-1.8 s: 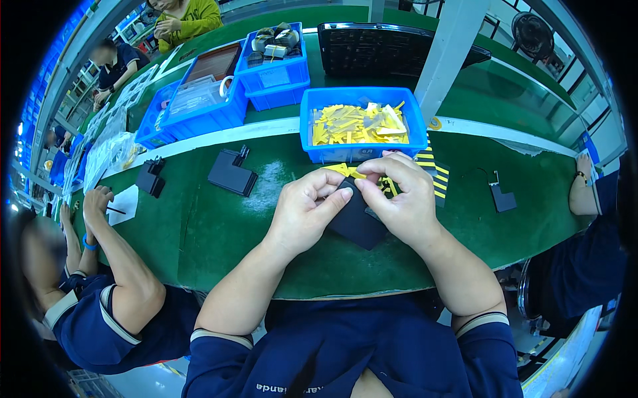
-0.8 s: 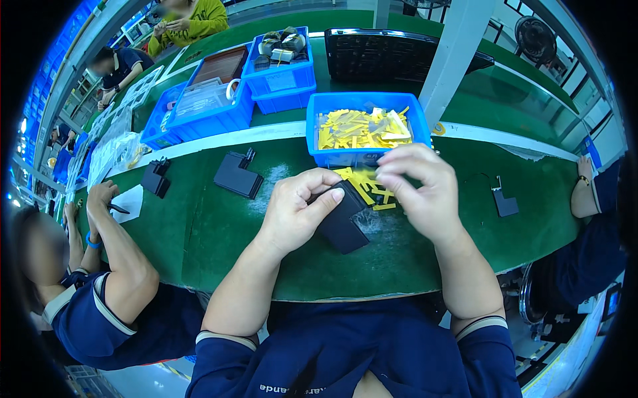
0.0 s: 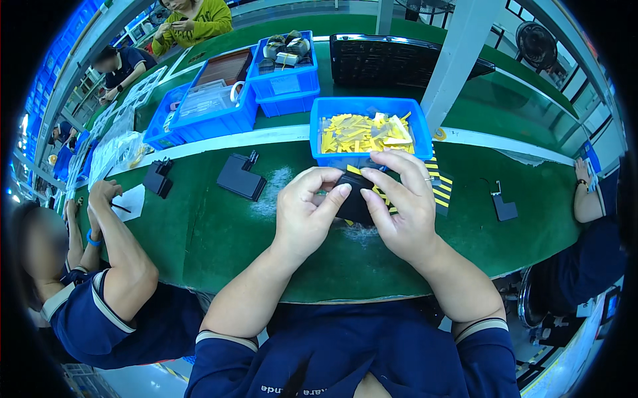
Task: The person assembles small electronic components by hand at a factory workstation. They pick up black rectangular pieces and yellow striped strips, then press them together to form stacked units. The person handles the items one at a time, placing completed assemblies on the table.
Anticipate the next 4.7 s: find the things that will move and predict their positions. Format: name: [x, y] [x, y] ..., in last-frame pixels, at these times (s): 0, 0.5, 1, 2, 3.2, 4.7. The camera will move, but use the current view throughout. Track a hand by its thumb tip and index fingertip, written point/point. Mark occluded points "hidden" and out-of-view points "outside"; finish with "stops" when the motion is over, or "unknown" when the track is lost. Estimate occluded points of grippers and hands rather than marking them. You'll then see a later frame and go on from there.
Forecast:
black L-shaped speaker component: [354, 201] [366, 216] [360, 208] [358, 223] [253, 158] [161, 173]
black L-shaped speaker component: [240, 177] [240, 177] [240, 177] [240, 177] [266, 183] [167, 184]
small yellow adhesive strip: [355, 170] hidden hidden [373, 202] hidden hidden
left hand: [344, 188]/[341, 178] [361, 210]/[362, 199] [345, 195]/[343, 182] [352, 203]/[354, 196] [241, 145]/[244, 139] [167, 175]/[145, 151]
right hand: [370, 193]/[371, 175] [373, 206]/[378, 198] [373, 197]/[376, 187] [375, 204]/[373, 203] [374, 187]/[371, 182] [357, 211]/[355, 207]

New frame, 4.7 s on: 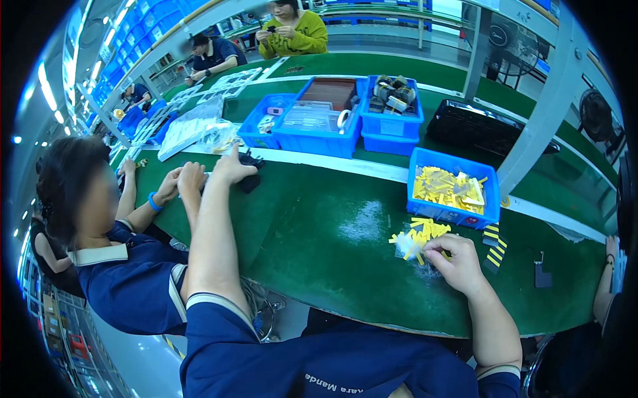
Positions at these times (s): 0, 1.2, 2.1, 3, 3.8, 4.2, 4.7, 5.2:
black L-shaped speaker component with wire: [542, 277] [542, 277] [542, 277] [530, 285] [442, 293] [407, 292] stops
clear backing film and yellow scraps: [407, 245] [416, 244] [433, 242] hidden hidden hidden hidden hidden
left hand: [253, 172]/[233, 143] [402, 244]/[415, 231] [428, 242]/[429, 232] [470, 317]/[476, 306] [444, 277]/[448, 264] [420, 265]/[429, 236] outside outside
right hand: [430, 253]/[429, 250] [452, 254]/[452, 253] [459, 276]/[460, 275] [522, 290]/[548, 274] [477, 302]/[486, 286] [486, 262]/[488, 257] [485, 268]/[485, 267] [483, 270]/[483, 269]

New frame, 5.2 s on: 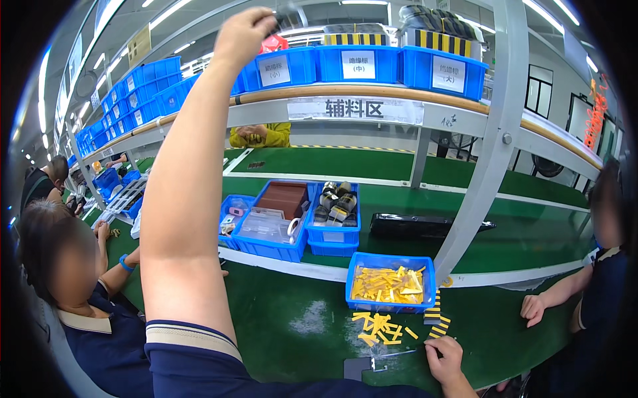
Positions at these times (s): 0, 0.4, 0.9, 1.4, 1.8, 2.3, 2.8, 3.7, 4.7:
stack of yellow-and-black striped sheets: [284, 15] [414, 328] [394, 340] [384, 328] [382, 325] [385, 315] [399, 328] [395, 324] [434, 333]
thin yellow rubber band: hidden hidden [399, 342] [406, 328] [413, 323] [413, 316] [453, 281] stops
left hand: [273, 23]/[271, 15] [397, 332]/[413, 324] [389, 347]/[397, 318] [379, 329]/[382, 307] [377, 326]/[380, 306] [376, 315]/[378, 301] [380, 329]/[388, 319] [379, 327]/[381, 317] [428, 336]/[428, 330]
right hand: [430, 346]/[429, 345] [437, 333]/[417, 317] [407, 339]/[405, 316] [400, 340]/[405, 320] [403, 336]/[403, 314] [414, 316]/[410, 303] [461, 278]/[458, 274] [434, 314]/[433, 309] [439, 333]/[435, 327]

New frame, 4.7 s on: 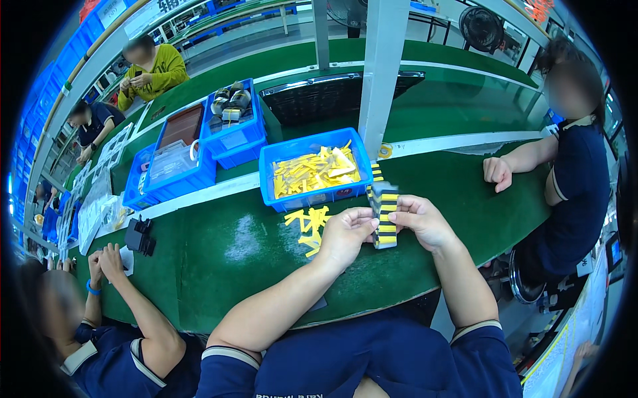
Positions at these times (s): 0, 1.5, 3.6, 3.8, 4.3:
stack of yellow-and-black striped sheets: [385, 216] [382, 224] [386, 223] [403, 198] [404, 180]
single yellow-and-black striped sheet: hidden hidden [368, 231] [354, 228] [335, 238]
left hand: [378, 221]/[377, 214] [367, 215]/[368, 219] [363, 209]/[364, 215] [349, 206]/[350, 213] [333, 218]/[334, 223]
right hand: [389, 215]/[383, 209] [383, 222]/[378, 214] [388, 220]/[383, 208] [408, 192]/[401, 184] [406, 175]/[412, 166]

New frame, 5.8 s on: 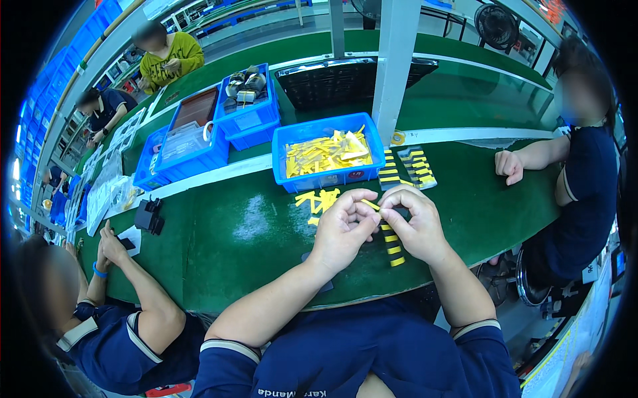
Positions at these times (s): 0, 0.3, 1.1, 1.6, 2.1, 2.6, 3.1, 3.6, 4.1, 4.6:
black L-shaped speaker component with wire: [326, 286] [326, 286] [323, 272] [300, 252] [302, 219] [297, 221] [294, 223] [276, 210] [276, 211] [284, 213]
single yellow-and-black striped sheet: [391, 239] [377, 236] [338, 211] [338, 211] hidden hidden hidden hidden hidden hidden
small yellow adhesive strip: [370, 205] [373, 205] [395, 182] [323, 187] [328, 201] [324, 202] [321, 201] [313, 196] [318, 206] [319, 206]
left hand: [378, 218]/[374, 196] [381, 215]/[378, 194] [334, 288]/[327, 234] [318, 238]/[313, 227] [325, 215]/[326, 200] [325, 216]/[326, 203] [323, 217]/[323, 203] [312, 208]/[312, 193] [325, 221]/[312, 202] [325, 221]/[315, 195]
right hand: [385, 211]/[390, 208] [392, 208]/[395, 204] [401, 183]/[402, 180] [331, 188]/[333, 183] [335, 198]/[338, 192] [332, 198]/[334, 194] [329, 201]/[333, 196] [333, 203]/[328, 185] [327, 208]/[329, 199] [327, 209]/[328, 200]

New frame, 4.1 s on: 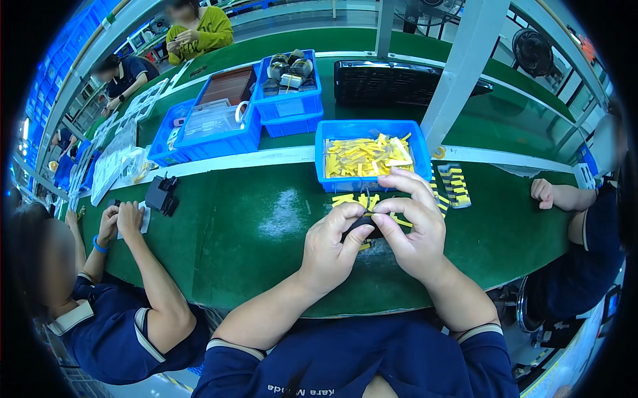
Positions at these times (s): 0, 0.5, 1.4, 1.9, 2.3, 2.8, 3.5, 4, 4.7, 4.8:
black L-shaped speaker component with wire: [363, 228] [371, 232] [370, 228] [366, 226] [372, 223] [375, 226] [378, 228] [383, 244] [379, 240] [378, 241]
left hand: [370, 230]/[361, 208] [371, 230]/[365, 202] [368, 228]/[361, 204] [365, 227]/[361, 208] [355, 211]/[359, 192] [360, 221]/[361, 202] [361, 222]/[361, 202] [367, 228]/[375, 209] [365, 231]/[365, 210] [367, 231]/[366, 212]
right hand: [378, 217]/[383, 209] [379, 219]/[382, 210] [379, 215]/[382, 207] [380, 213]/[387, 208] [407, 176]/[405, 162] [395, 194]/[390, 182] [392, 200]/[389, 196] [396, 211]/[392, 204] [389, 215]/[386, 206] [388, 217]/[386, 210]

